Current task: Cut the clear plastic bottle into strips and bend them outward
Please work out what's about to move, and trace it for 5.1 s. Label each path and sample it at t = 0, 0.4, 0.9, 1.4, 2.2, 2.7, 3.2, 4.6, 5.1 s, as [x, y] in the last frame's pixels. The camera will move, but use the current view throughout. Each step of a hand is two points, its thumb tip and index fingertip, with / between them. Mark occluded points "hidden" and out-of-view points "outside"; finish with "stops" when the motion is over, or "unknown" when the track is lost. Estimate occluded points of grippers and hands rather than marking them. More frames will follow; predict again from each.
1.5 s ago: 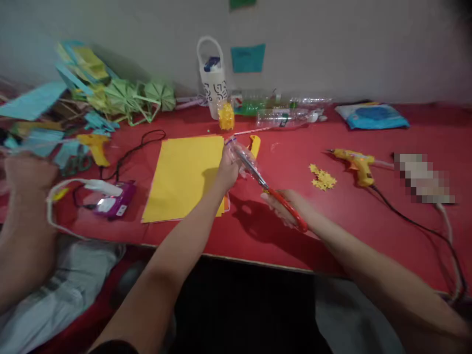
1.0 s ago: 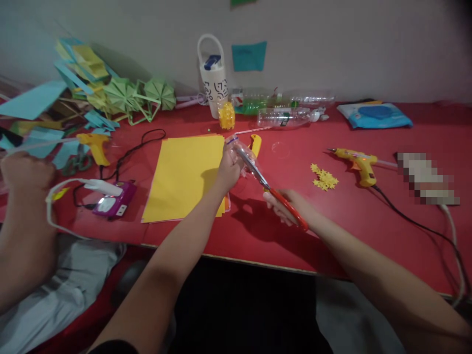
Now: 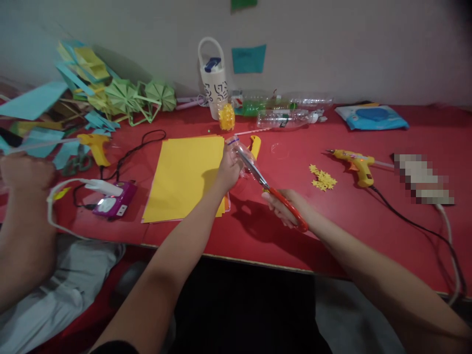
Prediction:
cut clear plastic bottle top: [241, 155] [242, 156] [242, 157] [242, 157] [235, 157] [247, 161] [233, 154] [228, 153] [228, 152]
red-handled scissors: [269, 189] [270, 188] [270, 190] [271, 189] [276, 182] [279, 178] [278, 181] [270, 190] [271, 191]
left hand: [251, 154]/[241, 143] [252, 156]/[241, 145] [253, 157]/[242, 149] [253, 155]/[241, 146] [238, 148]/[230, 148] [243, 153]/[249, 152] [225, 148]/[230, 145] [225, 143]/[225, 146] [226, 142]/[225, 145]
right hand: [255, 192]/[273, 208] [256, 191]/[272, 206] [254, 191]/[273, 207] [254, 194]/[274, 206] [260, 189]/[275, 201] [263, 183]/[278, 194] [263, 188]/[278, 199] [259, 200]/[273, 208] [259, 203]/[275, 209]

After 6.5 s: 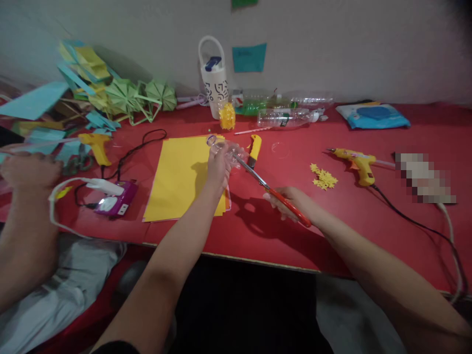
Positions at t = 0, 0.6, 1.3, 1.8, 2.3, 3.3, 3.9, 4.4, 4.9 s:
cut clear plastic bottle top: [229, 151] [232, 152] [232, 153] [236, 155] [236, 155] [238, 154] [241, 155] [242, 156] [245, 159]
left hand: [228, 142]/[223, 143] [234, 143]/[227, 144] [234, 143]/[226, 143] [241, 145]/[233, 145] [239, 145]/[232, 145] [242, 144]/[235, 145] [250, 150]/[239, 143] [251, 153]/[243, 149] [256, 157]/[247, 152]

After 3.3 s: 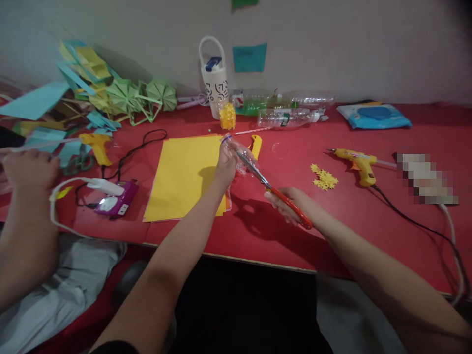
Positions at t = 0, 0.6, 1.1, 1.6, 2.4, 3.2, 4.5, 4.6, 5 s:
left hand: [243, 144]/[236, 145] [250, 150]/[240, 143] [252, 153]/[243, 149] [256, 157]/[247, 152] unknown

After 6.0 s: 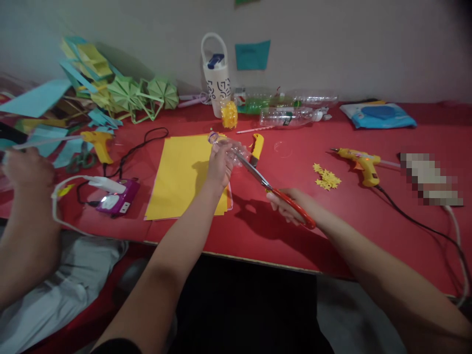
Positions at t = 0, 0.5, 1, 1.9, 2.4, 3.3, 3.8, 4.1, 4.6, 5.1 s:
cut clear plastic bottle top: [231, 150] [235, 151] [235, 153] [236, 154] [239, 154] [242, 155] stops
left hand: [233, 143]/[227, 143] [239, 144]/[231, 144] [238, 144]/[231, 144] [239, 146]/[233, 145] [245, 148]/[236, 144] [248, 144]/[240, 147] [249, 143]/[241, 147] [249, 145]/[240, 146] [256, 150]/[246, 150] [253, 150]/[245, 149]

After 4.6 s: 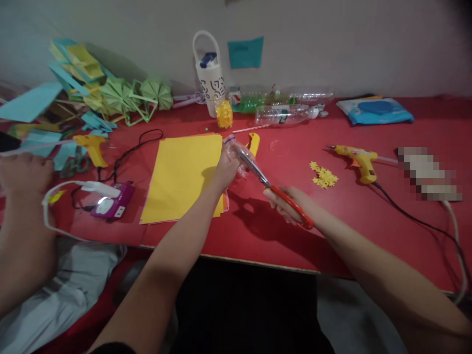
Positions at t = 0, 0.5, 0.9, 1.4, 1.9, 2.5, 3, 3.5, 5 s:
cut clear plastic bottle top: [239, 156] [238, 156] [241, 157] [242, 157] [240, 157] [229, 153] [252, 165] [254, 168] [225, 153]
red-handled scissors: [271, 187] [269, 187] [271, 187] [271, 186] [271, 186] [270, 187] [280, 176] [277, 176] [269, 189]
left hand: [250, 150]/[241, 150] [248, 150]/[239, 149] [252, 157]/[241, 147] [254, 155]/[244, 150] [252, 154]/[242, 149] [237, 148]/[229, 144] [246, 158]/[253, 150] [250, 155]/[258, 155] [223, 143]/[225, 145]
right hand: [257, 191]/[274, 206] [255, 193]/[274, 206] [257, 192]/[274, 205] [255, 192]/[276, 205] [255, 193]/[278, 205] [255, 195]/[274, 206] [263, 180]/[277, 192] [263, 182]/[277, 192] [258, 203]/[281, 207]

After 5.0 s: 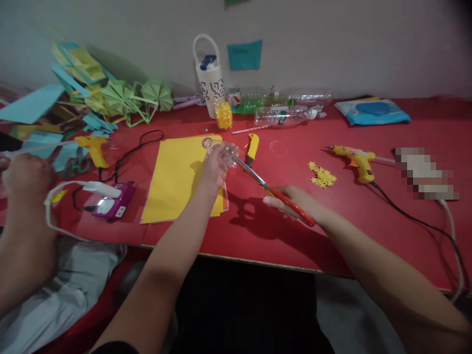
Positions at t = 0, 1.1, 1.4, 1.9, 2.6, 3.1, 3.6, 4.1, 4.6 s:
cut clear plastic bottle top: [224, 153] [228, 152] [227, 152] [226, 152] [228, 154] [230, 155] [231, 154] [232, 155] [235, 156]
left hand: [223, 143]/[224, 145] [228, 144]/[224, 145] [228, 145]/[223, 145] [229, 143]/[222, 143] [232, 145]/[225, 145] [234, 147]/[226, 145] [238, 148]/[228, 145] [239, 145]/[229, 145] [244, 148]/[233, 147]
right hand: [257, 202]/[280, 206] [255, 194]/[271, 207] [254, 196]/[272, 208] [253, 196]/[270, 208] [252, 199]/[273, 208] [251, 195]/[270, 207] stops

